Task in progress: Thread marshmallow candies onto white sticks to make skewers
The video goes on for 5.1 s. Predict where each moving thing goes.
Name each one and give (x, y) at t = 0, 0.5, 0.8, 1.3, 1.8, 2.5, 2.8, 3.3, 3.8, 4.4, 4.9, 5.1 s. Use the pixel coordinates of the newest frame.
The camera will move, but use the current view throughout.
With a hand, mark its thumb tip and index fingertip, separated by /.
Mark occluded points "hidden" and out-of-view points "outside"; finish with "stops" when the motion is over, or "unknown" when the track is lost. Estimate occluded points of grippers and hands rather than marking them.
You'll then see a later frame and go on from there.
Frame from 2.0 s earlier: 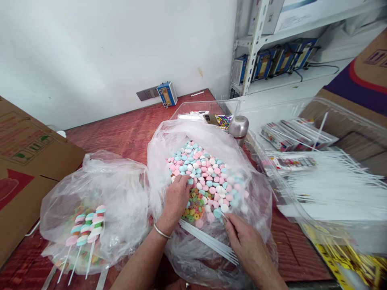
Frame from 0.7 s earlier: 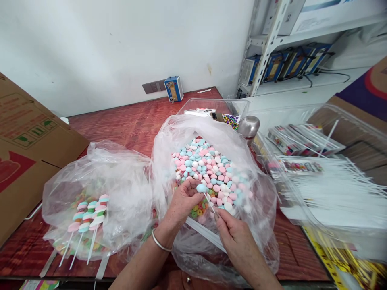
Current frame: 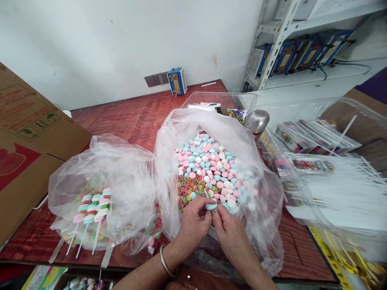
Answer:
white skewer stick: (213, 212) (212, 197) (210, 199) (217, 201) (217, 202) (218, 205) (222, 201) (226, 200) (227, 197) (225, 201) (223, 207) (221, 207)
blue marshmallow: (211, 206) (206, 191) (204, 193) (213, 194) (211, 196) (216, 198) (218, 195) (222, 194) (223, 191) (222, 194) (219, 200) (219, 199)
green gummy ring: hidden hidden hidden hidden (207, 188) (213, 190) (215, 188) (220, 189) (221, 184) (219, 187) (216, 192) (216, 191)
white and pink marshmallow: hidden hidden hidden hidden hidden hidden hidden hidden (204, 173) (206, 178) (207, 179) (209, 181)
left hand: (209, 211)/(216, 203) (194, 181)/(195, 180) (197, 181)/(199, 181) (200, 182)/(201, 184) (210, 188)/(207, 188) (211, 193)/(212, 193) (200, 175)/(204, 172) (198, 173)/(203, 173) (205, 176)/(205, 171) (212, 181)/(206, 175) (211, 184)/(208, 177) (212, 186)/(211, 180)
right hand: (215, 211)/(212, 219) (210, 196)/(210, 207) (209, 198)/(210, 210) (217, 200)/(217, 211) (216, 201)/(215, 213) (218, 208)/(211, 209) (221, 204)/(216, 208) (226, 205)/(220, 209) (225, 200)/(219, 204) (224, 205)/(220, 213) (220, 209)/(219, 220) (219, 208)/(219, 219)

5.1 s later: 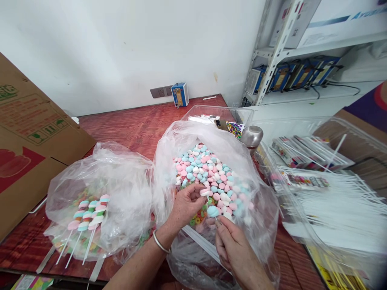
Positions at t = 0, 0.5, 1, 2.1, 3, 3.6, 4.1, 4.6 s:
white skewer stick: (216, 219) (212, 223) (210, 217) (211, 221) (211, 217) (204, 217) (205, 216) (211, 214)
blue marshmallow: (213, 211) (210, 216) (207, 210) (207, 215) (207, 210) (200, 211) (203, 211) (209, 208)
white and pink marshmallow: (205, 192) (205, 208) (202, 200) (201, 205) (200, 198) (194, 200) (202, 203) (206, 197)
left hand: (207, 197)/(207, 191) (201, 215)/(209, 201) (186, 188)/(187, 188) (189, 196)/(192, 192) (195, 190)/(197, 188) (194, 186)/(198, 188) (196, 195)/(205, 190) (184, 177)/(186, 178)
right hand: (213, 221)/(213, 232) (212, 224)/(210, 233) (210, 219)/(210, 232) (214, 224)/(206, 223) (214, 219)/(208, 225) (208, 224)/(200, 214) (201, 214)/(198, 219) (208, 211)/(208, 222)

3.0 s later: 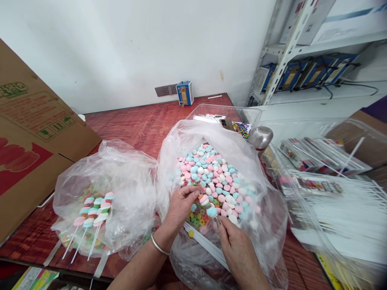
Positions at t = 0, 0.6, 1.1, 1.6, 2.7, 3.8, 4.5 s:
white skewer stick: (216, 219) (208, 219) (209, 218) (215, 216) (221, 219) (217, 229) (215, 223)
blue marshmallow: (212, 212) (204, 212) (207, 213) (214, 210) (220, 212) (215, 221) (213, 215)
white and pink marshmallow: (204, 200) (198, 202) (206, 204) (211, 198) (218, 200) (210, 208) (209, 203)
left hand: (200, 191)/(202, 189) (200, 187)/(203, 190) (201, 196)/(210, 192) (188, 178)/(190, 179) (201, 196)/(205, 192) (205, 194)/(203, 184) (207, 196)/(206, 191)
right hand: (219, 222)/(213, 227) (213, 227)/(205, 216) (206, 216)/(202, 221) (213, 213)/(213, 224) (219, 216)/(219, 226) (215, 228)/(212, 243) (211, 220)/(211, 236)

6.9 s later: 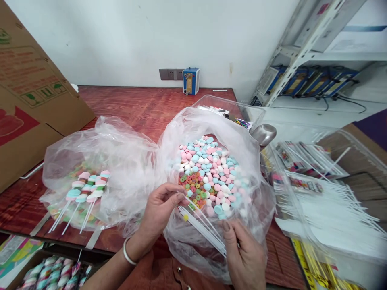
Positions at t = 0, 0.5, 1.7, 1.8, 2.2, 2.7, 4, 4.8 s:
white skewer stick: (207, 220) (249, 205) (236, 205) (237, 206) (236, 205) (237, 205) (228, 201) (224, 225)
left hand: (185, 195)/(185, 194) (223, 238)/(236, 235) (206, 173)/(210, 175) (207, 174)/(210, 177) (209, 179)/(214, 177) (208, 180)/(213, 181) (215, 180)/(215, 180) (212, 183)/(214, 177)
right hand: (222, 222)/(215, 226) (245, 205)/(239, 200) (236, 207)/(226, 210) (236, 207)/(226, 209) (236, 207)/(227, 209) (236, 206)/(227, 209) (225, 202)/(216, 192) (216, 206)/(207, 218)

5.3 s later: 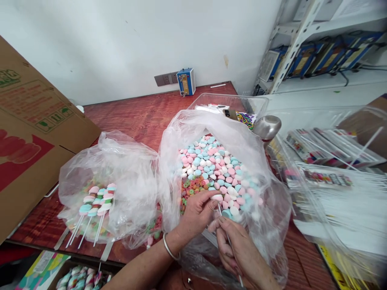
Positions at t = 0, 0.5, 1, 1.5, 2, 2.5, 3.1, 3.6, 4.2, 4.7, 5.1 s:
white skewer stick: (229, 240) (216, 202) (211, 202) (209, 195) hidden hidden (214, 198) (212, 201) (215, 201) (218, 206) (219, 205)
white and pink marshmallow: (217, 197) (211, 193) (204, 195) (204, 189) (201, 186) (204, 191) (208, 192) (206, 193) (210, 192) (213, 196) (217, 197)
green gummy ring: hidden hidden hidden hidden hidden hidden hidden (198, 182) (203, 184) (209, 188) (214, 192)
left hand: (218, 202)/(224, 195) (193, 183)/(194, 181) (195, 187)/(198, 185) (190, 182)/(196, 177) (192, 181)/(197, 178) (192, 180)/(194, 179) (191, 179)/(192, 176) (199, 179)/(197, 177) (205, 186)/(202, 182) (208, 182)/(214, 187) (210, 184)/(216, 186)
right hand: (217, 215)/(214, 231) (219, 210)/(216, 212) (213, 207)/(211, 212) (214, 203)/(211, 207) (211, 203)/(208, 202) (216, 204)/(212, 205) (218, 205)/(218, 211) (217, 208)/(216, 212) (219, 207)/(217, 213) (221, 213)/(213, 206) (217, 199)/(214, 210)

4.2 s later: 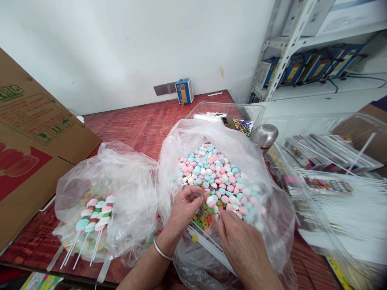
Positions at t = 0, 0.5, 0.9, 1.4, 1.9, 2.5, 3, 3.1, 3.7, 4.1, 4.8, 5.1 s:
white skewer stick: (218, 212) (221, 217) (222, 216) (229, 217) (235, 218) (237, 204) (228, 227) (228, 226) (225, 225) (221, 223) (232, 222) (229, 223)
white and pink marshmallow: (212, 201) (215, 206) (219, 208) (228, 210) (233, 209) (235, 195) (223, 218) (224, 217) (222, 215) (217, 216) (227, 214) (224, 215)
green gummy ring: (204, 194) (210, 199) (216, 202) (225, 204) (230, 202) (224, 206) (219, 210) (220, 209) (218, 207) hidden hidden hidden
blue marshmallow: hidden hidden hidden hidden (208, 172) (222, 191) (207, 184) (209, 186) (212, 194) (214, 207) (219, 204) (216, 205)
left hand: (207, 196)/(203, 192) (210, 192)/(216, 197) (212, 193)/(217, 196) (199, 185)/(201, 185) (203, 180)/(210, 182) (225, 196)/(222, 186) (212, 190)/(209, 181) (213, 192)/(209, 182) (213, 199)/(215, 190) (209, 213)/(214, 200) (206, 193)/(207, 191) (205, 192)/(206, 191)
right hand: (222, 218)/(220, 224) (224, 225)/(216, 217) (220, 210)/(216, 221) (228, 214)/(220, 219) (233, 215)/(224, 221) (230, 202)/(225, 200) (225, 229)/(223, 244) (225, 227)/(224, 242) (221, 221)/(218, 230) (217, 222)/(214, 228) (230, 223)/(232, 237) (229, 224)/(230, 238)

